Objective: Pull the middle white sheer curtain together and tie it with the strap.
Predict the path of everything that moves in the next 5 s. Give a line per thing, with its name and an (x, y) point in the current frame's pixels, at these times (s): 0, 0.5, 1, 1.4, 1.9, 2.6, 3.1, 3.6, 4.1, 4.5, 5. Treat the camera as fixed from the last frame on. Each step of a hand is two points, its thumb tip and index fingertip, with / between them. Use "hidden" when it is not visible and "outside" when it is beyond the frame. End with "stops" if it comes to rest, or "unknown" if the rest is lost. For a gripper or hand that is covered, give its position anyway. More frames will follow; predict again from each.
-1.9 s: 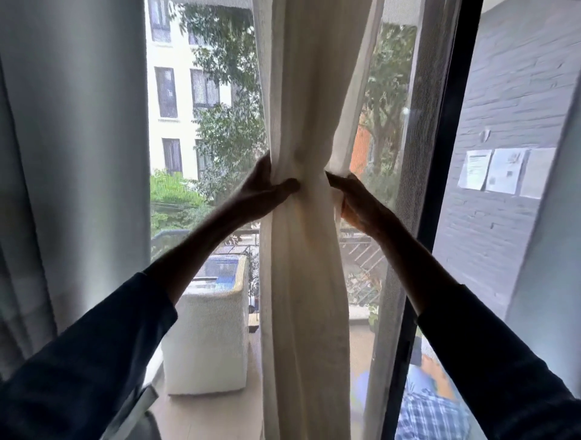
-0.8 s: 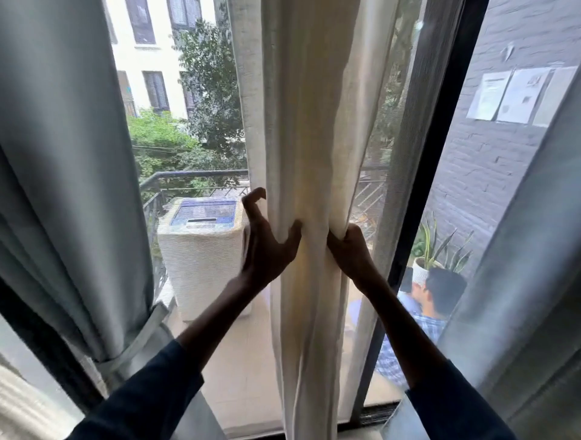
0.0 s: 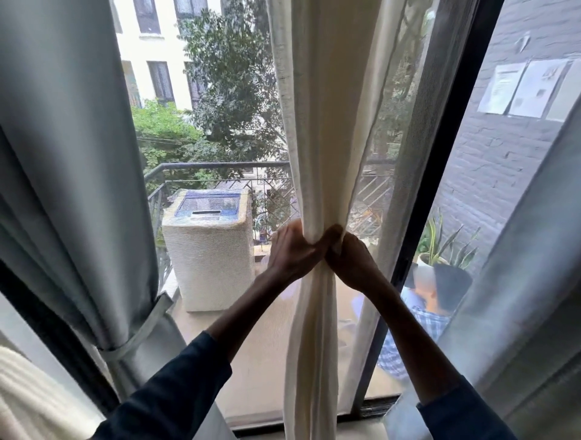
white sheer curtain: (325, 154) (310, 165) (301, 182) (300, 185) (317, 189) (326, 188) (322, 184) (312, 187) (301, 188) (322, 191) (323, 191)
white fabric tie strap: hidden hidden (320, 323) (333, 318) (338, 317) (295, 338) (276, 367) (270, 382) (266, 369) (262, 369) (288, 326)
left hand: (339, 227)/(315, 242) (321, 225)/(307, 237) (316, 253)/(329, 249) (312, 243)/(318, 243) (322, 271)/(327, 272) (324, 282)/(315, 289) (318, 286)/(295, 299) (309, 294)/(295, 300) (297, 301)/(289, 310) (312, 327)/(302, 329) (283, 321)/(276, 335)
right hand: (326, 246)/(323, 245) (322, 284)/(311, 234) (320, 325)/(313, 327) (343, 326)/(346, 328) (338, 323)/(351, 336) (300, 347)/(300, 341) (290, 338)/(280, 327) (284, 341)/(281, 322) (298, 344)/(312, 309) (307, 330)/(301, 330) (307, 338)/(304, 333)

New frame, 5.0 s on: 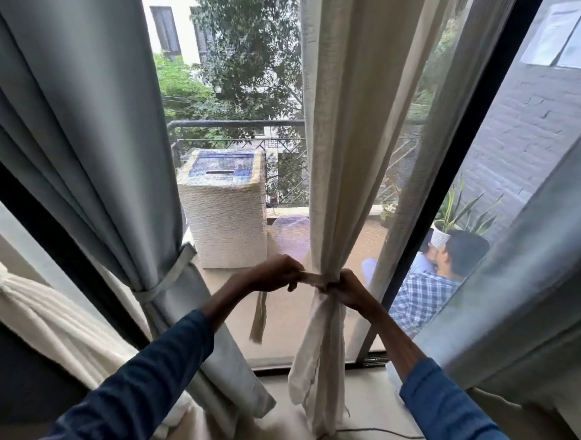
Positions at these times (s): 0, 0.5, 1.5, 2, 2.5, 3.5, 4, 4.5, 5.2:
white sheer curtain: (347, 145) (340, 147) (325, 156) (332, 160) (337, 164) (339, 163) (338, 161) (334, 159) (328, 157)
white fabric tie strap: (307, 279) (316, 289) (345, 265) (347, 305) (278, 316) (316, 303) (328, 291) (351, 280) (335, 294)
left hand: (302, 274)/(296, 287) (309, 268)/(313, 262) (325, 256)/(320, 263) (335, 267)/(321, 278) (305, 292)/(309, 300) (326, 282)/(321, 273) (325, 282)/(328, 282) (314, 278)/(329, 272) (313, 266)/(313, 273)
right hand: (324, 291)/(321, 287) (302, 296)/(308, 295) (350, 262)/(339, 255) (322, 313)/(307, 306) (322, 297)/(324, 272) (311, 314)/(309, 287) (329, 298)/(321, 288) (366, 274)/(379, 262) (325, 304)/(323, 295)

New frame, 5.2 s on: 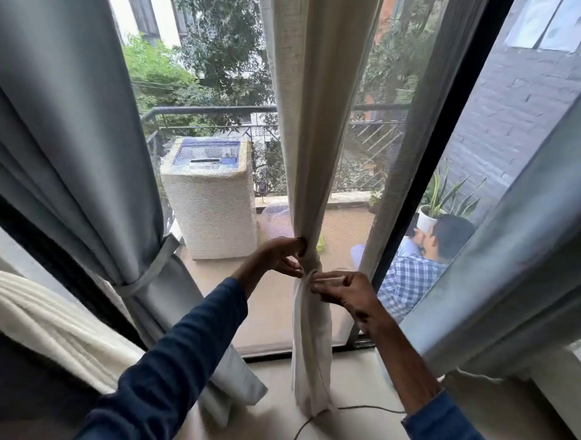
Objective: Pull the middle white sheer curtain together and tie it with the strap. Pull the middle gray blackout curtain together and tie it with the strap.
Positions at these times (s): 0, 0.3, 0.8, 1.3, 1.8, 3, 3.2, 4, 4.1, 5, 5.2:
white sheer curtain: (313, 141) (323, 137) (325, 142) (326, 137) (304, 139) (305, 141) (315, 140) hidden hidden hidden hidden
white fabric tie strap: (322, 279) (323, 265) (318, 266) (310, 267) (294, 257) (298, 245) (311, 241) (452, 260) (452, 260) hidden hidden
gray blackout curtain: (522, 236) (522, 236) (522, 236) (522, 236) (522, 236) (522, 236) (522, 236) (522, 236) (522, 236) outside outside
left hand: (301, 252)/(301, 259) (320, 261)/(319, 272) (320, 268)/(321, 272) (320, 270)/(321, 276) (311, 253)/(314, 266) (305, 253)/(307, 261) (308, 239)/(315, 262) outside outside outside unknown
right hand: (313, 288)/(311, 280) (318, 269)/(318, 260) (322, 270)/(311, 256) (319, 263)/(324, 255) (309, 249)/(314, 253) (317, 278)/(308, 246) (354, 279)/(351, 256) outside outside outside unknown

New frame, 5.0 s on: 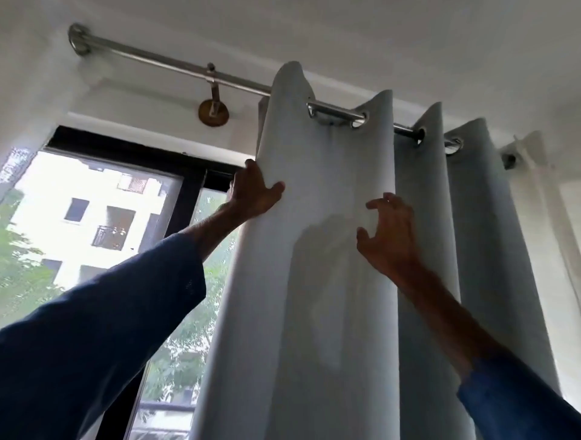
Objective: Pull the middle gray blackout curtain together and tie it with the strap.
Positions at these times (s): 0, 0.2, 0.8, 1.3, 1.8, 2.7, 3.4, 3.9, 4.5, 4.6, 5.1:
gray blackout curtain: (372, 263) (381, 253) (378, 249) (348, 248) (363, 262) (308, 293) (331, 259) (367, 265) (384, 269) (379, 267) (365, 259)
left hand: (283, 184)/(254, 173) (279, 163)/(263, 169) (308, 186)/(305, 183) (270, 181)/(261, 179) (282, 220)/(296, 173) (187, 207)/(196, 185) (251, 225)/(246, 232) (294, 237)/(276, 235) (284, 236)/(275, 246) (283, 236)/(274, 245) (280, 231)/(272, 242)
right hand: (360, 234)/(371, 209) (362, 215)/(396, 192) (383, 214)/(388, 220) (299, 194)/(299, 195) (317, 214)/(315, 225) (283, 248)/(285, 218) (251, 250)/(256, 220) (279, 276)/(274, 275) (387, 239)/(399, 252) (383, 239)/(386, 249) (301, 219)/(306, 236)

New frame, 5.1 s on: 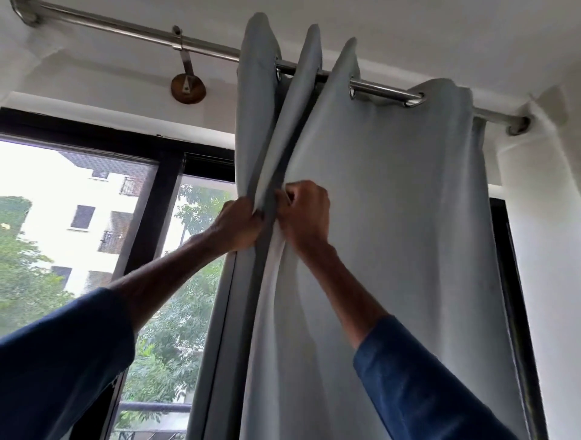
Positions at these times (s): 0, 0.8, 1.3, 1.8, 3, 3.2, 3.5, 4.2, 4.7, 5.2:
gray blackout curtain: (359, 236) (375, 261) (369, 258) (361, 263) (346, 278) (350, 300) (345, 316) (339, 354) outside outside
left hand: (259, 209)/(251, 222) (308, 225)/(291, 270) (299, 246)/(288, 258) (303, 248)/(294, 260) (341, 392)/(324, 395) (345, 425)/(323, 427) (340, 402)/(324, 428) outside outside outside
right hand: (282, 193)/(287, 212) (291, 271)/(297, 291) (425, 239)/(485, 227) (427, 248)/(429, 260) (345, 377)/(337, 376) (353, 415)/(350, 399) (342, 435)/(331, 413) (375, 438)/outside outside outside

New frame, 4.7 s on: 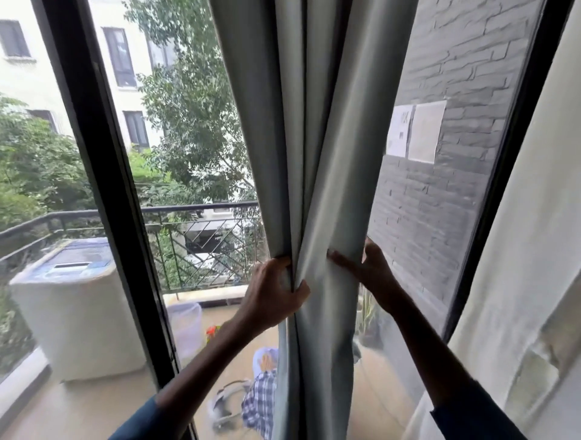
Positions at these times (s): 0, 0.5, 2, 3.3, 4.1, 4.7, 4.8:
gray blackout curtain: (313, 181) (304, 211) (306, 237) (295, 243) stops
gray fabric tie strap: hidden hidden (336, 390) (335, 378) outside (257, 435) (256, 434)
left hand: (305, 283)/(292, 281) (288, 297)/(287, 301) (331, 335)/(298, 322) (309, 330)/(296, 326) (296, 334)/(284, 332) (301, 335)/(297, 333) (305, 347)/(302, 337)
right hand: (330, 251)/(334, 240) (311, 297)/(301, 282) (320, 346)/(318, 343) (325, 370)/(335, 373) (260, 400)/(266, 395) (279, 369)/(337, 324) (281, 372)/(332, 316)

